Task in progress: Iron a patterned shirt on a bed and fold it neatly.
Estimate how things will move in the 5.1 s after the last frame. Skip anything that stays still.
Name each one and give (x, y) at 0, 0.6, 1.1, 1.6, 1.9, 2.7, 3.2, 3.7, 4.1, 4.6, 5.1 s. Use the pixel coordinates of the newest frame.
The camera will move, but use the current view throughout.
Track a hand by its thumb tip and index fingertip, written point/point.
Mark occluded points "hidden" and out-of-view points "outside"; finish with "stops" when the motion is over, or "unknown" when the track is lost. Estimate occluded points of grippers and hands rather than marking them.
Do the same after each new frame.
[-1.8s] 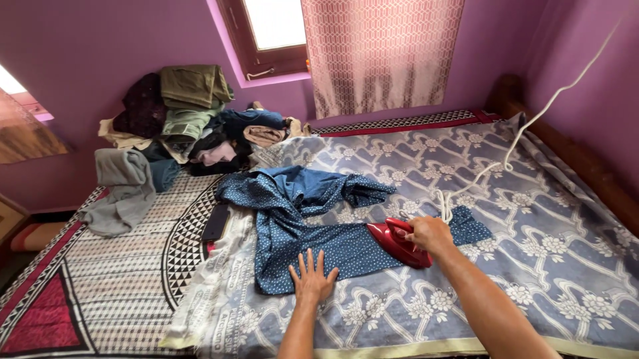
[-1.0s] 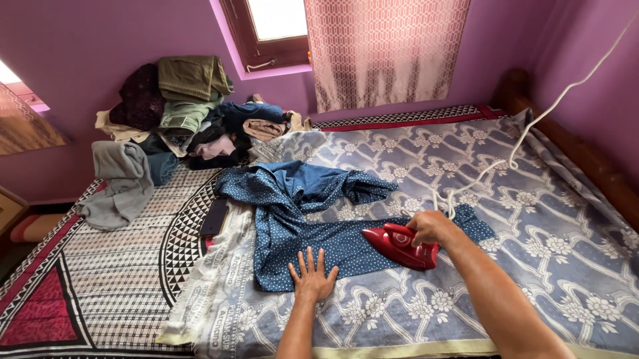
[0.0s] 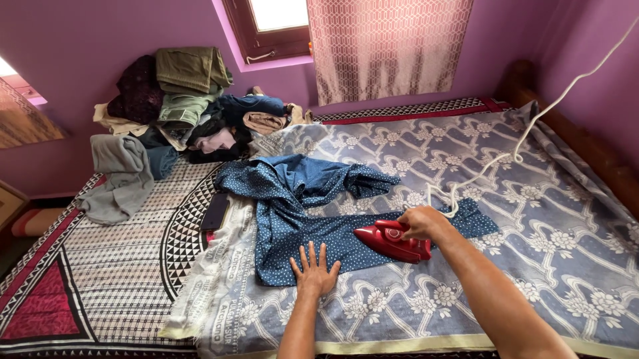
red clothes iron: (393, 240) (382, 237) (376, 235) (373, 235) (374, 239) (377, 241) (363, 234) (360, 233) (360, 233) (358, 235) (360, 241)
right hand: (403, 238)/(399, 232) (389, 232)/(389, 223) (387, 226)/(379, 217) (391, 225)/(382, 222) (391, 230)/(379, 219) (384, 238)/(386, 232) (367, 229)/(369, 223) (365, 228)/(370, 224) (375, 227)/(374, 224) stops

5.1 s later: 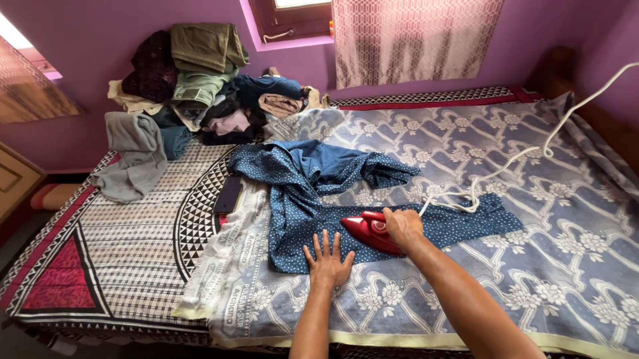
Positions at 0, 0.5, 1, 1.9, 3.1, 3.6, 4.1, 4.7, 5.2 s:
right hand: (390, 220)/(390, 218) (395, 229)/(391, 220) (377, 223)/(388, 223) (391, 223)/(389, 217) (379, 248)/(390, 222) (379, 247)/(390, 223) (374, 242)/(388, 219) (379, 257)/(391, 228) (378, 254)/(391, 229)

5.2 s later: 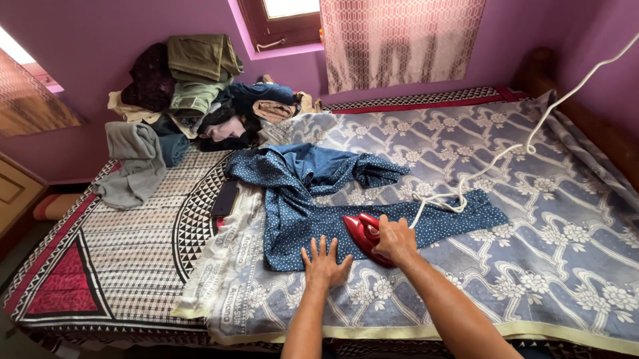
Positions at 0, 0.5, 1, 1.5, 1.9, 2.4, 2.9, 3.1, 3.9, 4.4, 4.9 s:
red clothes iron: (368, 238) (364, 228) (364, 230) (367, 241) (365, 237) (346, 226) (351, 232) (368, 232) (392, 238) (371, 229) (367, 226)
right hand: (373, 252)/(384, 227) (368, 242)/(379, 218) (368, 244)/(379, 219) (374, 256)/(383, 229) (370, 251)/(380, 224) (354, 238)/(360, 215) (358, 248)/(367, 222) (371, 247)/(383, 223) (403, 253)/(407, 227) (380, 242)/(386, 217) (374, 239)/(381, 215)

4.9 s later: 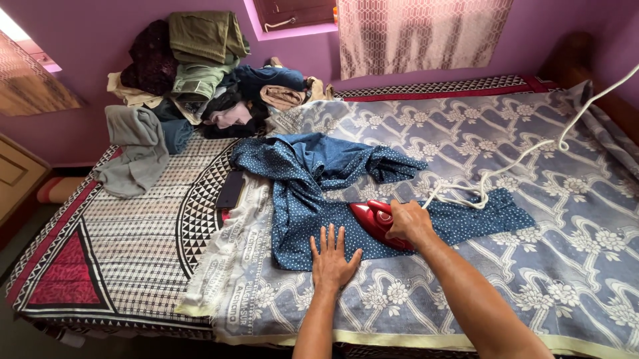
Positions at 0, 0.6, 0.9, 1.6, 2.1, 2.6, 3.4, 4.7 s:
red clothes iron: (380, 223) (386, 235) (386, 233) (381, 231) (386, 242) (381, 238) stops
right hand: (388, 238)/(396, 211) (391, 249)/(400, 222) (392, 248)/(401, 222) (388, 245)/(398, 224) (393, 260)/(400, 234) (386, 255)/(397, 230) stops

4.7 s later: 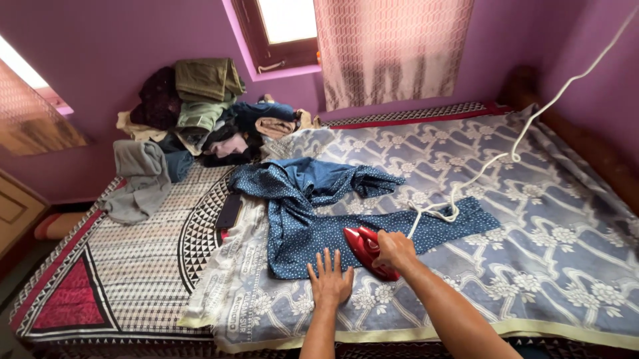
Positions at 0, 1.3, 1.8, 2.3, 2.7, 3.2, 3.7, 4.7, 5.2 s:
red clothes iron: (370, 250) (633, 254) outside stops
blue dotted shirt: (318, 211) (318, 211) (318, 211) (318, 211) (319, 211) (360, 207) (400, 200) (421, 204) (409, 203)
left hand: (351, 268)/(335, 250) (584, 287)/(582, 252) (473, 260)/(469, 231) (311, 253)/(295, 240) (286, 233)/(286, 231) (389, 204)/(377, 184) (341, 199)/(343, 198) (369, 164)/(366, 160) (378, 136)/(379, 130)
right hand: (375, 267)/(384, 243) (631, 258)/outside (518, 229)/(521, 211) (378, 247)/(371, 233) (368, 248)/(364, 239) (403, 196)/(398, 194) (466, 159)/(453, 165) (462, 140)/(453, 130) (423, 161)/(411, 149)

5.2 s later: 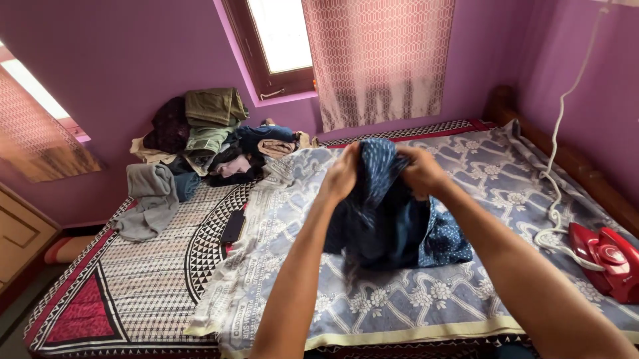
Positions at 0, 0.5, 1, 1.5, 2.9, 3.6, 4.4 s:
blue dotted shirt: (389, 211) (402, 204) (405, 201) (387, 226) (401, 210) (412, 204) (411, 207)
left hand: (354, 150)/(356, 145) (336, 173)/(337, 175) (347, 192)/(331, 169) (282, 193)/(280, 187) (271, 258)/(275, 249) (258, 260)/(260, 249) (266, 248)/(268, 234)
right hand: (397, 171)/(387, 162) (440, 138)/(430, 130) (489, 140)/(467, 121) (446, 194)/(437, 172) (435, 244)/(428, 206) (439, 221)/(434, 215) (448, 251)/(430, 221)

